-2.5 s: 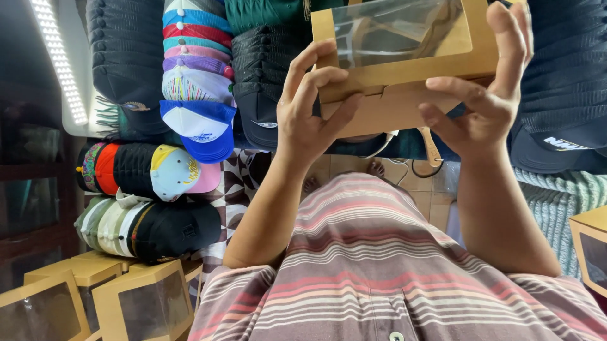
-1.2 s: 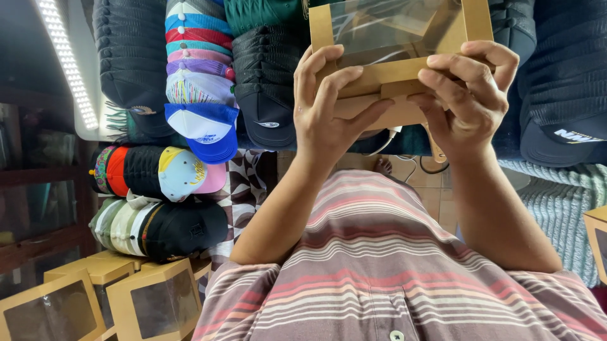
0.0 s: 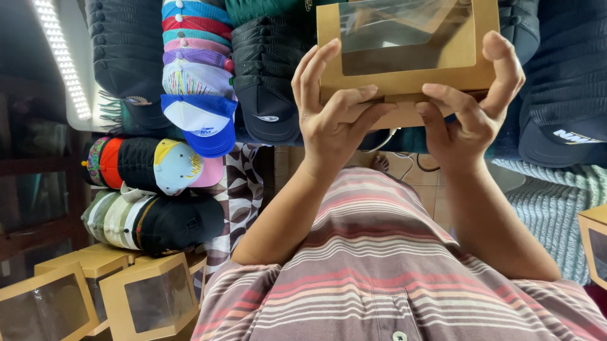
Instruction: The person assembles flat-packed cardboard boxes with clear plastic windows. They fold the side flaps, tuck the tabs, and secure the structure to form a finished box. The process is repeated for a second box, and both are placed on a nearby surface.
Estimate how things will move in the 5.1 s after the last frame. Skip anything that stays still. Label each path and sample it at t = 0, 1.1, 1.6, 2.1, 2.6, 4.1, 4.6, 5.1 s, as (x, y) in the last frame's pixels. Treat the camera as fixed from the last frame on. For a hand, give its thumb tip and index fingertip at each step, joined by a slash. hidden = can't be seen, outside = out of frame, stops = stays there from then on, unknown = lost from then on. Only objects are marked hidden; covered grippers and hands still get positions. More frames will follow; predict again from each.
cardboard box with clear window: (406, 52) (424, 51) (410, 86) outside outside outside outside outside
left hand: (391, 101)/(371, 92) (349, 87)/(340, 63) (334, 127)/(324, 71) (508, 204)/(555, 158) outside outside outside outside
right hand: (423, 99)/(429, 87) (504, 84)/(520, 36) (469, 132)/(488, 68) (579, 288)/outside outside outside outside outside

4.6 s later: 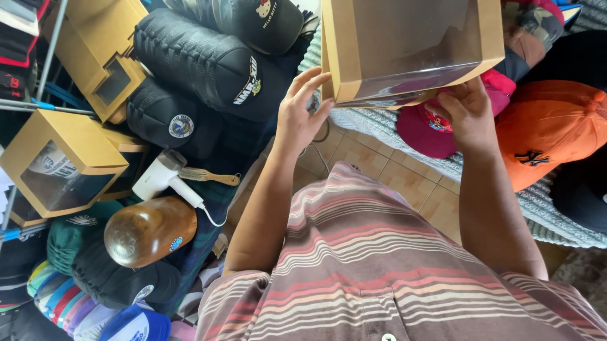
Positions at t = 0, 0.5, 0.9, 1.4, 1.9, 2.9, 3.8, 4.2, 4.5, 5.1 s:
cardboard box with clear window: (414, 45) (411, 51) (425, 56) (436, 53) (440, 52) (404, 47) (425, 56) (428, 58) (423, 55) (413, 51)
left hand: (332, 100)/(328, 77) (327, 103)/(328, 85) (331, 110)/(326, 84) (338, 116)/(332, 90) (364, 107)/(352, 72) (342, 119)/(332, 92) (346, 120)/(347, 102) (325, 116)/(321, 90) (328, 117)/(317, 93) (331, 116)/(332, 90)
right hand: (443, 95)/(445, 71) (442, 93)/(445, 74) (450, 88)/(452, 68) (454, 89)/(462, 62) (470, 90)/(477, 71) (449, 86)/(449, 62) (463, 82)/(460, 64) (455, 97)/(462, 69) (449, 99)/(455, 75) (476, 93)/(480, 61)

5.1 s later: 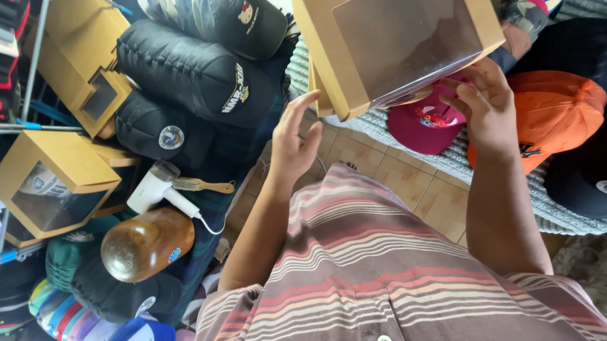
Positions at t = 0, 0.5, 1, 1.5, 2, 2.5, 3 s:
cardboard box with clear window: (398, 47) (416, 55) (379, 79) (379, 79) (379, 79) (379, 79) (396, 25)
left hand: (318, 120)/(317, 94) (314, 132)/(313, 107) (238, 228)/(239, 213) (171, 298)/(175, 292) (168, 286)/(169, 278) (210, 226)/(215, 212) (298, 22)/outside
right hand: (463, 88)/(465, 55) (447, 86)/(456, 62) (340, 170)/(339, 159) (249, 236)/(249, 225) (257, 239)/(259, 227) (453, 173)/(451, 139) (523, 67)/(488, 49)

